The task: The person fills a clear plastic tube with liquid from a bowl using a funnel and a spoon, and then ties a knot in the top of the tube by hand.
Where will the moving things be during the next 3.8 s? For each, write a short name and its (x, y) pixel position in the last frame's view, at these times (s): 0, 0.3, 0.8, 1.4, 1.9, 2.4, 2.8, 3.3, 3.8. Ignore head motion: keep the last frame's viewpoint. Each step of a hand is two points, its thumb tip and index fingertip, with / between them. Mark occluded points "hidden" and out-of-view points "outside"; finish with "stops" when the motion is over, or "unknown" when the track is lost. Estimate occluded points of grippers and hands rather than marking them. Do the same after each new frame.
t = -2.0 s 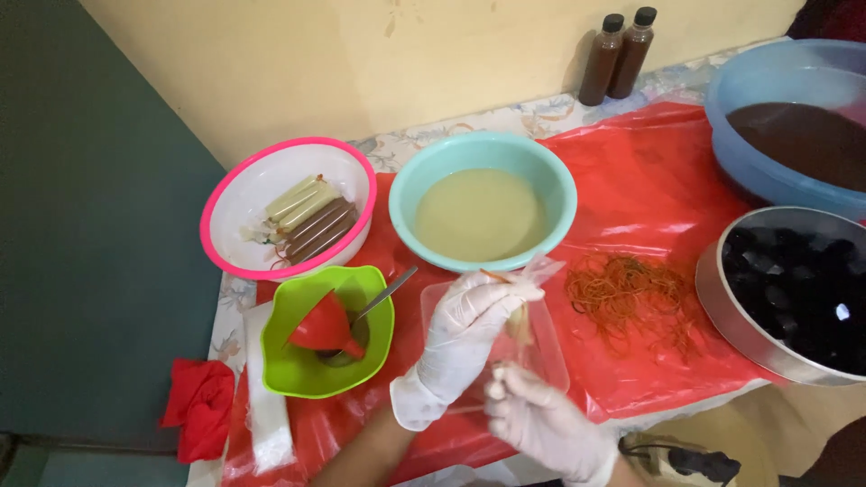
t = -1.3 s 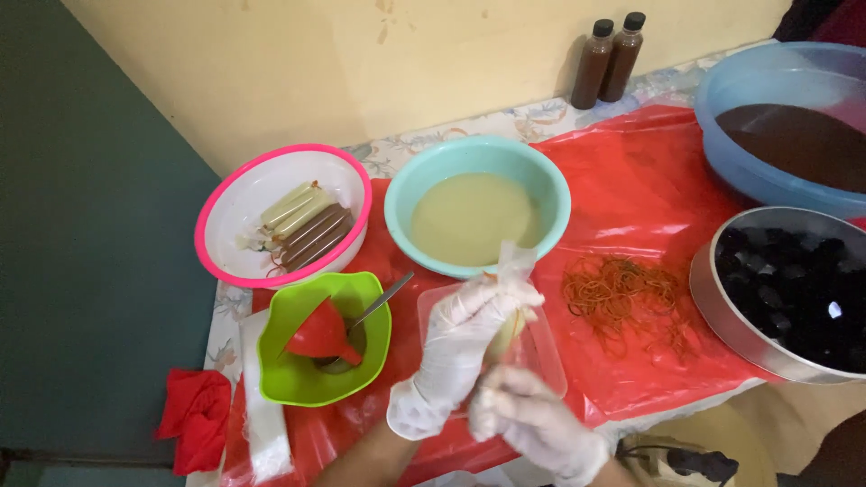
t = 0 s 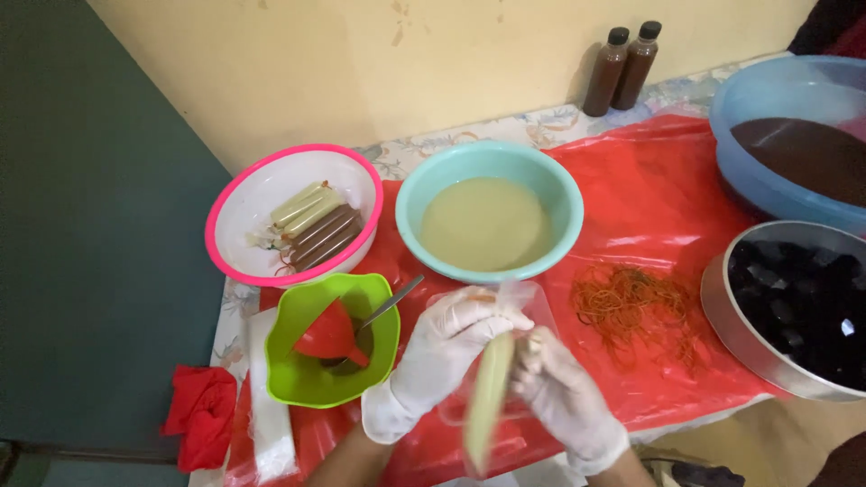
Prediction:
clear plastic tube of pale green liquid: (490, 392) (544, 372) (513, 343) (476, 339) (488, 373) (484, 367) (483, 370) (494, 377) (490, 376)
orange rubber band: (517, 335) (503, 351) (495, 344) (500, 339) (480, 330) (481, 328) (480, 339) (491, 336) (491, 330)
left hand: (510, 318)/(527, 323) (513, 327)/(525, 336) (495, 315)/(513, 322) (484, 329)/(493, 332) (479, 346)/(483, 332) (473, 335)/(477, 337) (471, 340)/(473, 338) (490, 371)/(493, 372) (491, 343)/(492, 346)
right hand: (537, 353)/(534, 364) (498, 383)/(506, 392) (480, 388)/(487, 392) (522, 346)/(517, 348) (491, 350)/(484, 344) (495, 341)/(490, 344) (496, 342)/(491, 342) (500, 326)/(496, 334) (499, 325)/(495, 331)

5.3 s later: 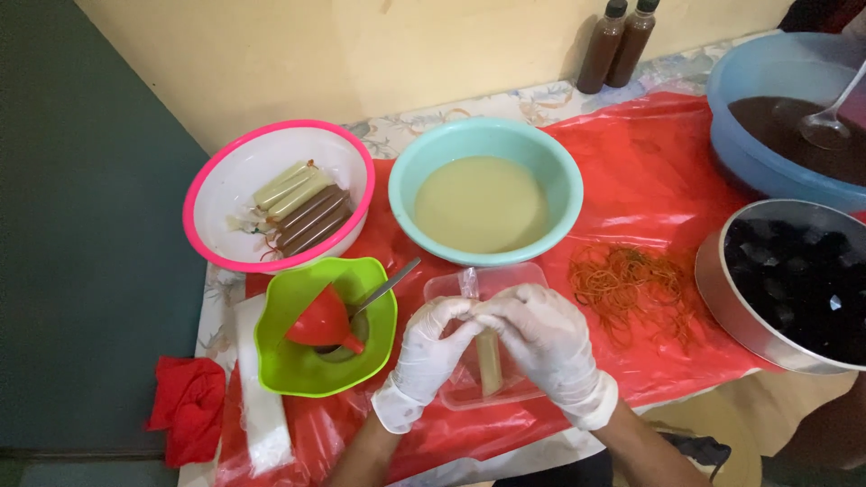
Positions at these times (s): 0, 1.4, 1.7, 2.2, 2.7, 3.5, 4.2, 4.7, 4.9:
orange rubber band: (475, 306) (450, 321) (453, 325) (447, 333) (464, 333) (474, 325) (486, 324) stops
left hand: (484, 323)/(478, 310) (468, 318)/(468, 311) (473, 323)/(472, 319) (472, 333)/(468, 333) (467, 337)/(465, 344) (468, 322)/(471, 321) (489, 338)/(492, 344) (477, 324)/(483, 329) (481, 328)/(490, 332)
right hand: (483, 316)/(482, 307) (481, 308)/(460, 296) (474, 321)/(466, 314) (488, 314)/(467, 302) (478, 330)/(473, 334) (484, 340)/(476, 336) (493, 328)/(471, 317) (485, 332)/(467, 322) (487, 332)/(479, 331)

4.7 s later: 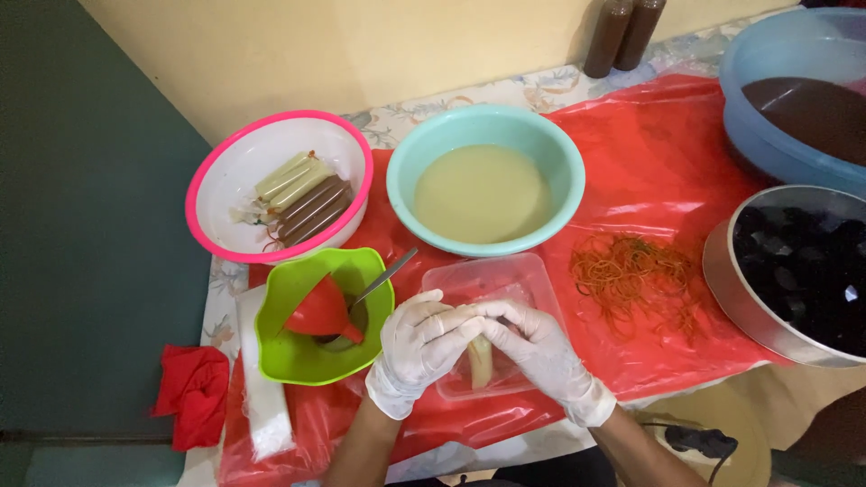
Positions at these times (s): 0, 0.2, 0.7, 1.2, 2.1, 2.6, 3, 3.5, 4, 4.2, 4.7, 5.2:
clear plastic tube of pale green liquid: (480, 357) (478, 352) (467, 331) (473, 355) (494, 324) (493, 333) (486, 329) (479, 331) (479, 336) (478, 335) (477, 333) (474, 341)
orange rubber band: (479, 317) (482, 317) (470, 306) (473, 318) (501, 303) (506, 316) (495, 308) (494, 305) (483, 309) (485, 306) (485, 304) (475, 309)
left hand: (472, 315)/(476, 321) (475, 320)/(482, 324) (466, 321)/(477, 320) (471, 338)/(481, 338) (463, 317)/(465, 317) (497, 323)/(495, 313) (486, 312)/(464, 296) (489, 315)/(484, 303) (479, 304)/(467, 292) (478, 306)/(469, 303) (474, 301)/(481, 295) (474, 306)/(483, 294)
right hand: (480, 323)/(463, 313) (482, 323)/(475, 322) (500, 305)/(487, 297) (474, 328)/(466, 320) (540, 302)/(538, 303) (518, 314)/(514, 315) (519, 306)/(511, 311) (509, 307)/(499, 311) (491, 315)/(487, 326) (487, 311)/(486, 325) (492, 313)/(489, 327) (483, 318)/(483, 325)

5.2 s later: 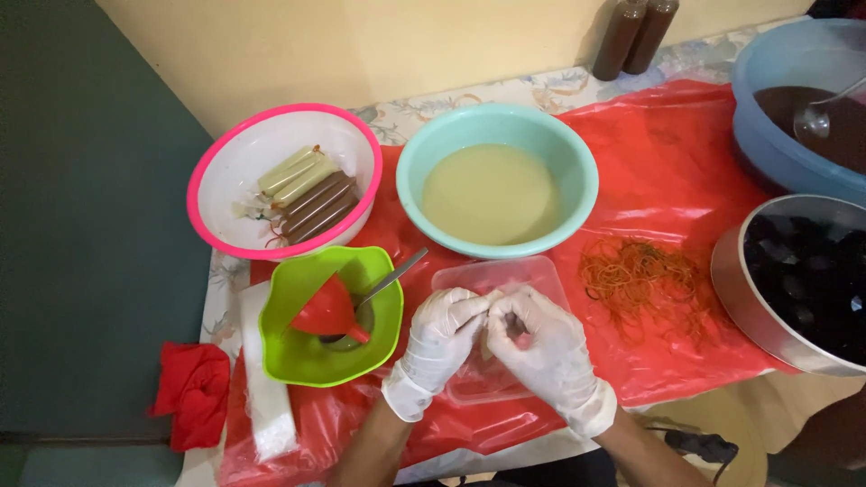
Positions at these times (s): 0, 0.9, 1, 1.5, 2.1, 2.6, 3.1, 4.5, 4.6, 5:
orange rubber band: (487, 311) (470, 315) (471, 315) (485, 314) (488, 318) (482, 314) (485, 309) (507, 306) (506, 306) (497, 303)
left hand: (486, 308)/(496, 296) (485, 312)/(491, 305) (484, 314)/(490, 307) (491, 323)/(497, 321) (484, 317)/(490, 311) (481, 309)/(487, 302) (482, 292)/(498, 279) (494, 315)/(501, 309) (497, 320)/(501, 311) (477, 316)/(485, 320)
right hand: (496, 321)/(497, 328) (503, 306)/(495, 287) (501, 308)/(485, 288) (494, 316)/(478, 300) (487, 305)/(476, 309) (481, 320)/(484, 305) (479, 325)/(479, 326) (491, 319)/(491, 325) (494, 317)/(496, 325) (498, 303)/(504, 312)

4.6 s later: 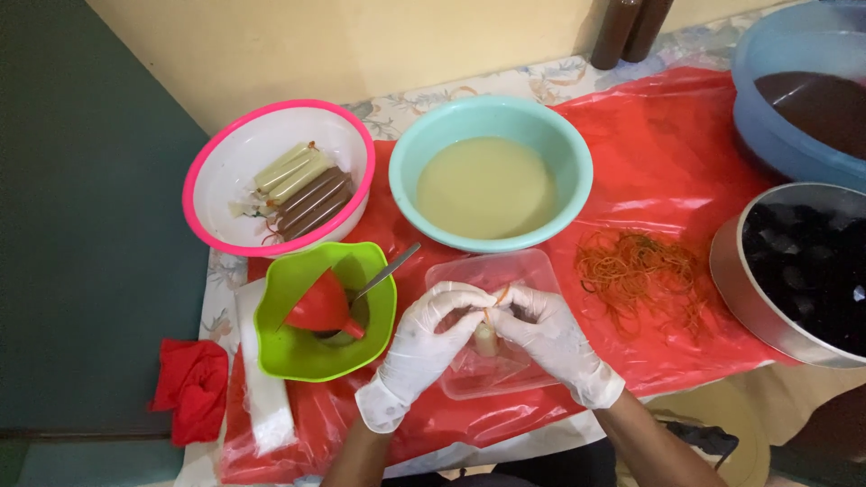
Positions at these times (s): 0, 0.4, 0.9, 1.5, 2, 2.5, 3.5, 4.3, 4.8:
orange rubber band: (495, 300) (487, 297) (488, 291) (469, 299) (485, 304) (470, 293) (463, 294) (462, 302) (478, 315)
left hand: (486, 314)/(490, 305) (466, 311)/(473, 314) (467, 301)/(471, 291) (465, 301)/(460, 292) (477, 312)/(484, 295) (471, 305)/(468, 275) (471, 306)/(471, 294) (469, 310)/(473, 303) (475, 310)/(477, 306)
right hand: (484, 312)/(485, 319) (488, 297)/(493, 306) (476, 303)/(479, 294) (472, 304)/(469, 296) (473, 317)/(474, 270) (470, 310)/(478, 278) (468, 311)/(465, 307) (469, 310)/(470, 281) (490, 294)/(472, 265)

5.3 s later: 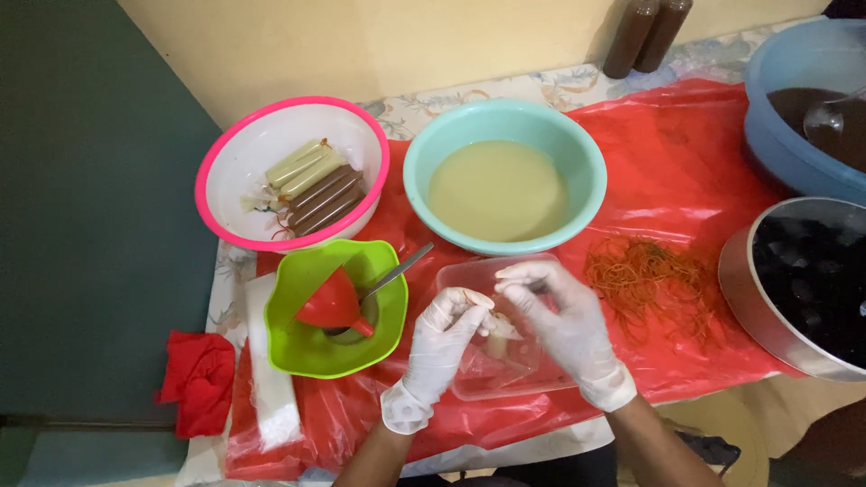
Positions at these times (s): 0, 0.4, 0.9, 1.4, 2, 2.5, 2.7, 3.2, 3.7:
clear plastic tube of pale green liquid: (497, 338) (496, 343) (500, 344) (502, 346) (503, 346) (494, 334) (505, 338) (492, 340) (463, 310)
orange rubber band: (490, 313) (488, 323) (499, 313) (503, 325) (506, 325) (494, 308) (507, 315) (463, 294) (427, 274)
left hand: (485, 308)/(488, 302) (495, 320)/(492, 311) (499, 315)/(496, 305) (500, 309)/(503, 309) (502, 317)/(509, 308) (447, 324)/(444, 324) (490, 329)/(489, 324) (475, 306)/(484, 293) (428, 283)/(442, 264)
right hand: (500, 292)/(500, 277) (506, 331)/(491, 325) (503, 328)/(496, 290) (523, 308)/(496, 294) (519, 314)/(509, 314) (571, 293)/(566, 299) (535, 313)/(530, 321) (535, 303)/(512, 283) (486, 345)/(471, 298)

